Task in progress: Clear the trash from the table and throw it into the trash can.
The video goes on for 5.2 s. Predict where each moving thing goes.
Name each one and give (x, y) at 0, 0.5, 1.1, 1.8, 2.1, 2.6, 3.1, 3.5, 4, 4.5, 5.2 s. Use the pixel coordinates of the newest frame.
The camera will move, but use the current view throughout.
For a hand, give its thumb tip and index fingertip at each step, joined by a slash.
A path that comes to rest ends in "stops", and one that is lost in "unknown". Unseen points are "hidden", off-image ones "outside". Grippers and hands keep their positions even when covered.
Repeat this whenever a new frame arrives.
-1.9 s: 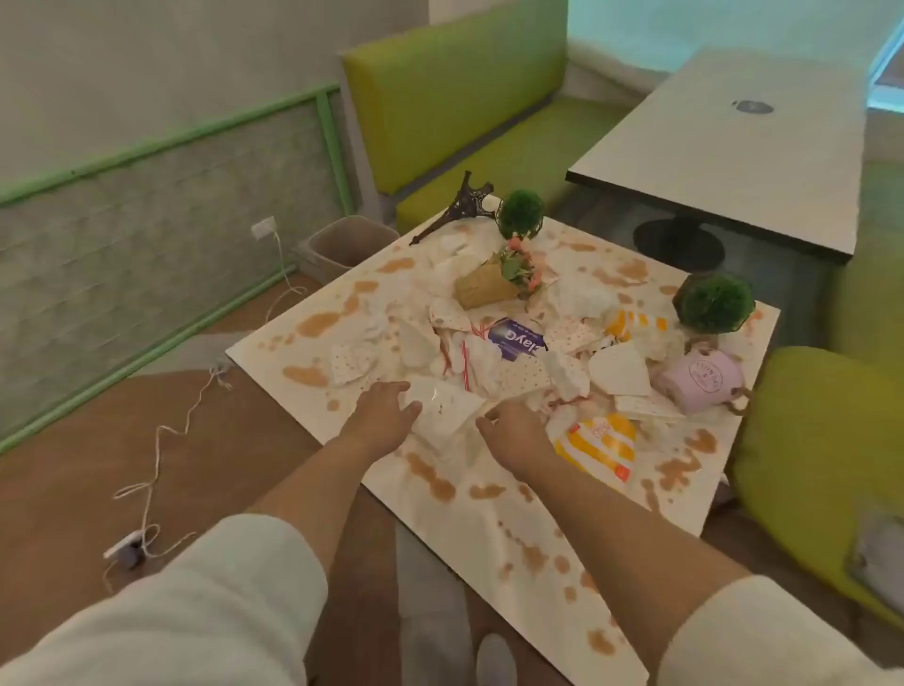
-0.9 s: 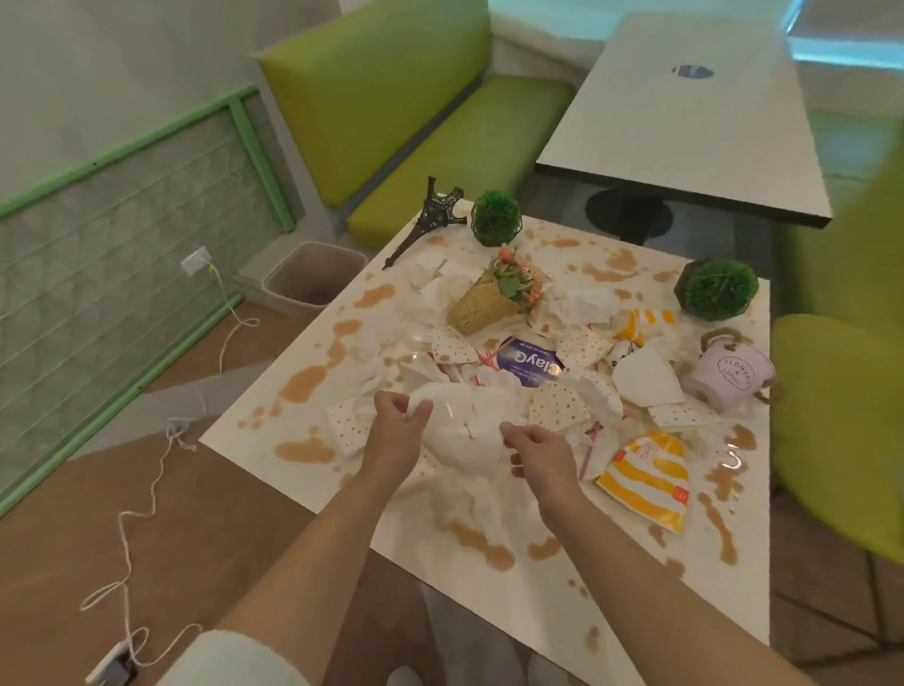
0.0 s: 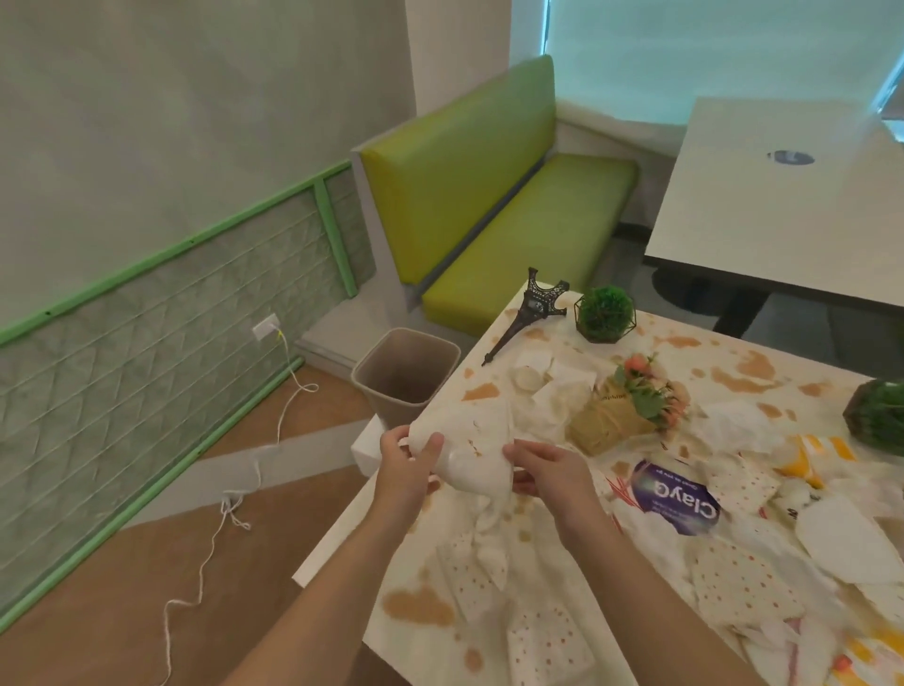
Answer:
large white paper bowl piece: (465, 444) (428, 390) (399, 361) (420, 390) (420, 390) (420, 390) (420, 390) (420, 390) (420, 390) hidden hidden
small white square container: (531, 369) (531, 369) (531, 369) (531, 369) (531, 369) (533, 363) (528, 355) (484, 335) (393, 353) hidden hidden
white paper cup piece: (572, 379) (572, 379) (572, 379) (572, 379) (572, 379) (572, 379) (569, 376) (558, 343) (458, 357) (433, 382) (424, 408)
left hand: (437, 431)/(413, 424) (426, 392)/(390, 385) (391, 350)/(375, 343) (433, 343)/(433, 348) (492, 344)/(488, 351) (543, 361)/(510, 356) (537, 354)/(517, 354) (485, 333)/(468, 332) (396, 349)/(377, 349) (370, 353)/(371, 356) (425, 375)/(428, 384)
right hand: (505, 449)/(508, 445) (461, 390)/(462, 393) (449, 356)/(450, 351) (472, 353)/(471, 351) (518, 350)/(517, 355) (581, 352)/(577, 344) (581, 358)/(584, 351) (566, 328)/(577, 328) (448, 340)/(466, 322) (410, 356)/(432, 342) (458, 377)/(457, 382)

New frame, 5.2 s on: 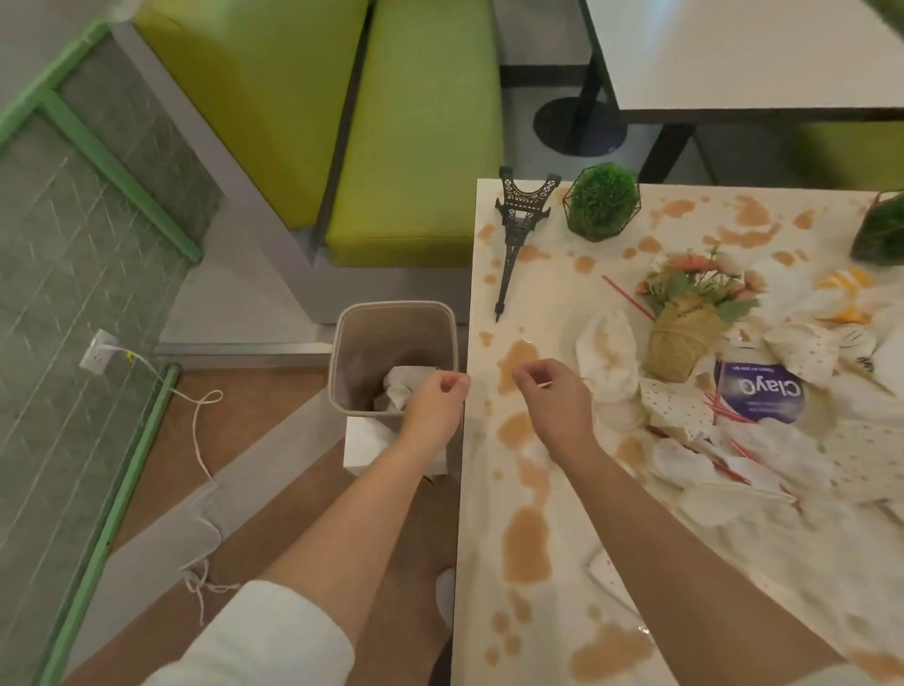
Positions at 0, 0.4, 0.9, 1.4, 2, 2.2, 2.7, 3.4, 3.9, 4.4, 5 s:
crumpled white tissue: (551, 433) (551, 433) (547, 426) (461, 359) (388, 377) (393, 379) (409, 385) (435, 394) (435, 394) (435, 394) hidden
small white tissue scrap: hidden (592, 451) (601, 446) (572, 394) (426, 357) (420, 364) hidden hidden hidden hidden hidden
crumpled white napkin: (609, 354) (609, 354) (609, 354) (609, 354) (609, 354) (609, 354) (609, 354) (609, 354) (592, 351) (582, 343) (541, 330)
left hand: (464, 373)/(466, 381) (579, 445)/(559, 407) (571, 421)/(560, 421) (482, 355)/(472, 359) (385, 361)/(362, 344) (378, 355)/(370, 351) (427, 352)/(429, 353) (559, 373)/(561, 373) (613, 344)/(589, 350) (595, 327)/(572, 332) (553, 321)/(551, 328)
right hand: (523, 365)/(520, 370) (612, 450)/(594, 425) (622, 477)/(599, 451) (578, 389)/(566, 377) (446, 344)/(440, 337) (435, 352)/(424, 348) (486, 338)/(480, 339) (641, 394)/(636, 350) (625, 367)/(621, 364) (609, 345)/(607, 343) (616, 323)/(608, 306)

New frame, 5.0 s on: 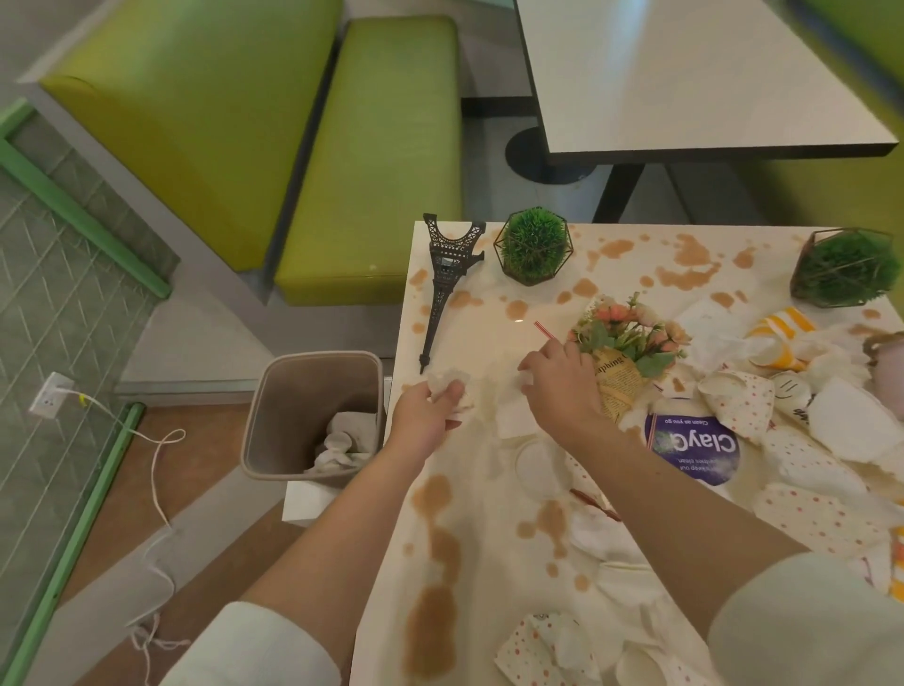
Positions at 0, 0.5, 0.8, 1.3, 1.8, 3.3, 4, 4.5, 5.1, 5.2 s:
crumpled white napkin: (449, 388) (375, 393) (313, 411) (299, 450) hidden hidden hidden hidden hidden hidden
white paper cup piece: (517, 413) (473, 385) (388, 381) (322, 399) hidden (357, 433) (357, 433) (357, 433) hidden hidden
small white tissue wad: (528, 384) (528, 384) (528, 384) (528, 384) (528, 384) (494, 413) (476, 431) (442, 433) (326, 415) (313, 410)
round translucent plastic lid: (542, 470) (542, 470) (542, 470) (542, 470) (542, 470) (542, 470) (542, 470) (509, 448) (397, 398) (370, 400)
left hand: (457, 380)/(459, 385) (378, 394)/(381, 391) (313, 414)/(303, 401) (263, 411)/(269, 410) (326, 404)/(329, 407) (505, 393)/(508, 413) (482, 414)/(493, 435) (439, 432)/(446, 416) (323, 417)/(314, 415) (310, 414)/(298, 408)
right hand: (529, 377)/(524, 358) (486, 380)/(500, 379) (397, 379)/(424, 364) (325, 406)/(341, 390) (382, 394)/(382, 403) (510, 428)/(516, 384) (543, 476)/(539, 431) (505, 456)/(510, 415) (416, 392)/(418, 390) (387, 399)/(395, 390)

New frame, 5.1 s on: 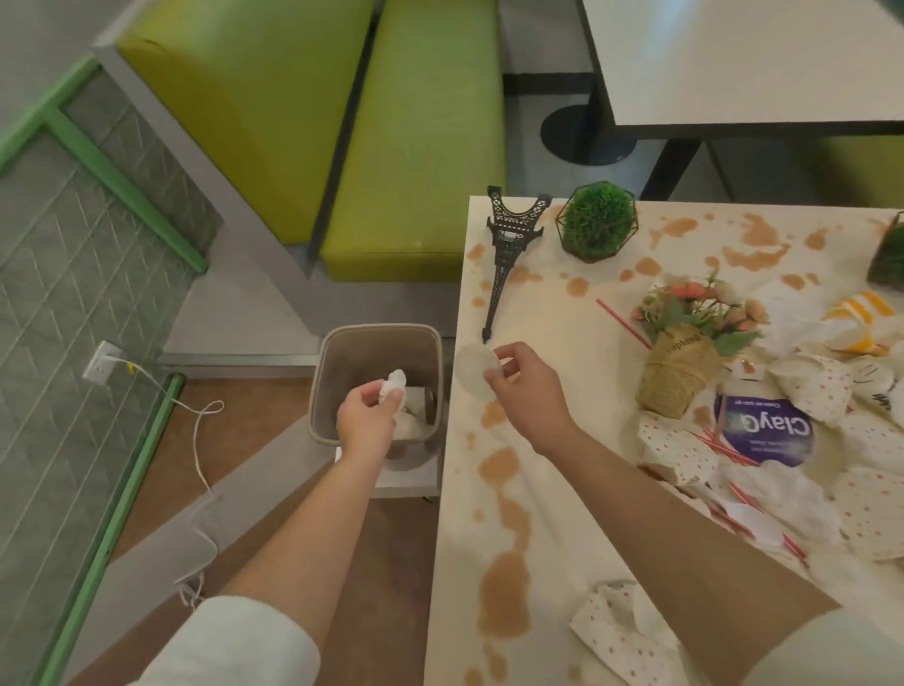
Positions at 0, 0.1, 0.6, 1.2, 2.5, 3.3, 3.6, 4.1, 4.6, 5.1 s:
round translucent plastic lid: (476, 368) (449, 369) (379, 405) hidden hidden hidden hidden hidden hidden hidden
polka-dot paper cup piece: (678, 448) (678, 448) (678, 448) (678, 448) (670, 441) (495, 379) (396, 383) (379, 408) hidden hidden
white plastic spoon: (756, 523) (756, 523) hidden hidden (756, 493) (591, 401) (484, 382) (400, 378) hidden hidden
left hand: (394, 386)/(383, 384) (381, 383)/(366, 377) (365, 391)/(370, 393) (509, 404)/(508, 411) (684, 447)/(651, 440) (488, 381)/(468, 368) (389, 389)/(371, 376) (352, 379)/(354, 381) (430, 404)/(437, 417) (621, 542)/(605, 531)
right hand: (492, 363)/(494, 361) (463, 369)/(471, 360) (410, 387)/(421, 368) (569, 403)/(562, 408) (704, 488)/(739, 506) (580, 387)/(579, 386) (468, 380)/(477, 379) (405, 366)/(411, 355) (487, 400)/(481, 396) (686, 542)/(665, 526)

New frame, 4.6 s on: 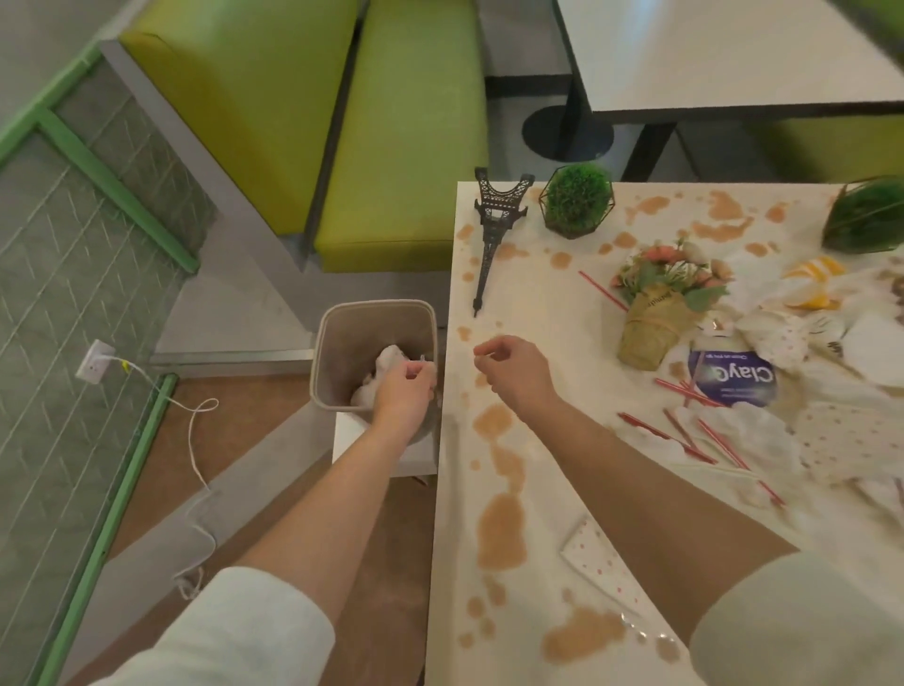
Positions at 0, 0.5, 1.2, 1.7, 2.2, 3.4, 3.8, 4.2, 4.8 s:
crumpled polka-dot paper cup piece: (607, 566) (607, 566) (625, 560) (584, 513) (471, 433) hidden hidden hidden hidden
folded polka-dot paper cup piece: (718, 599) (718, 599) (684, 567) (649, 517) (549, 427) (396, 356) (391, 382) stops
left hand: (428, 363)/(434, 375) (607, 473)/(592, 468) (624, 539)/(609, 526) (575, 503)/(557, 484) (470, 407)/(445, 392) (363, 343)/(366, 347) (467, 372)/(467, 378) (613, 443)/(609, 442) (680, 493)/(649, 462)
right hand: (481, 355)/(474, 352) (663, 466)/(645, 453) (688, 608)/(702, 558) (675, 559)/(666, 515) (566, 416)/(564, 401) (403, 354)/(407, 336) (535, 403)/(508, 384) (688, 458)/(663, 439) (744, 496)/(727, 481)

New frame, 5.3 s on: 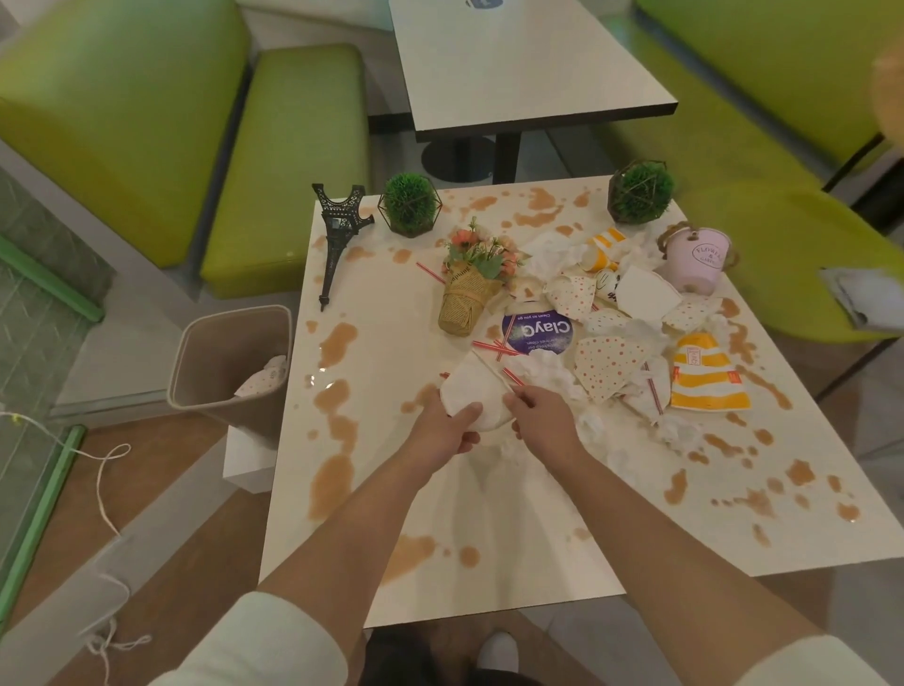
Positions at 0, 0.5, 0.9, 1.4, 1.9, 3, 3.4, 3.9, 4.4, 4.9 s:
white paper bowl wedge: (476, 392) (459, 373) (435, 363) (302, 340) (230, 352) (260, 371) (260, 371) (260, 371) (260, 371) hidden
red striped straw: (518, 382) (528, 387) (519, 377) (368, 337) (251, 336) hidden hidden hidden hidden hidden
folded white tissue: (470, 402) (470, 402) (470, 402) (470, 402) (470, 402) (470, 402) (470, 402) (480, 404) (429, 357) (259, 341)
thin brown straw piece: (488, 380) (488, 380) (488, 380) (488, 380) (488, 380) (488, 380) (488, 380) (488, 384) (469, 359) (333, 321)
left hand: (479, 402)/(461, 392) (458, 386)/(440, 382) (431, 376)/(415, 369) (296, 357)/(269, 348) (208, 350)/(188, 356) (373, 340)/(376, 345) (453, 374)/(452, 371) (483, 411)/(467, 395) (426, 362)/(416, 368) (255, 340)/(237, 331)
right hand: (509, 393)/(499, 396) (549, 405)/(545, 399) (533, 384)/(530, 391) (363, 343)/(371, 337) (244, 340)/(244, 337) (406, 349)/(392, 340) (498, 384)/(489, 384) (512, 395)/(505, 398) (484, 374)/(481, 383) (355, 346)/(349, 339)

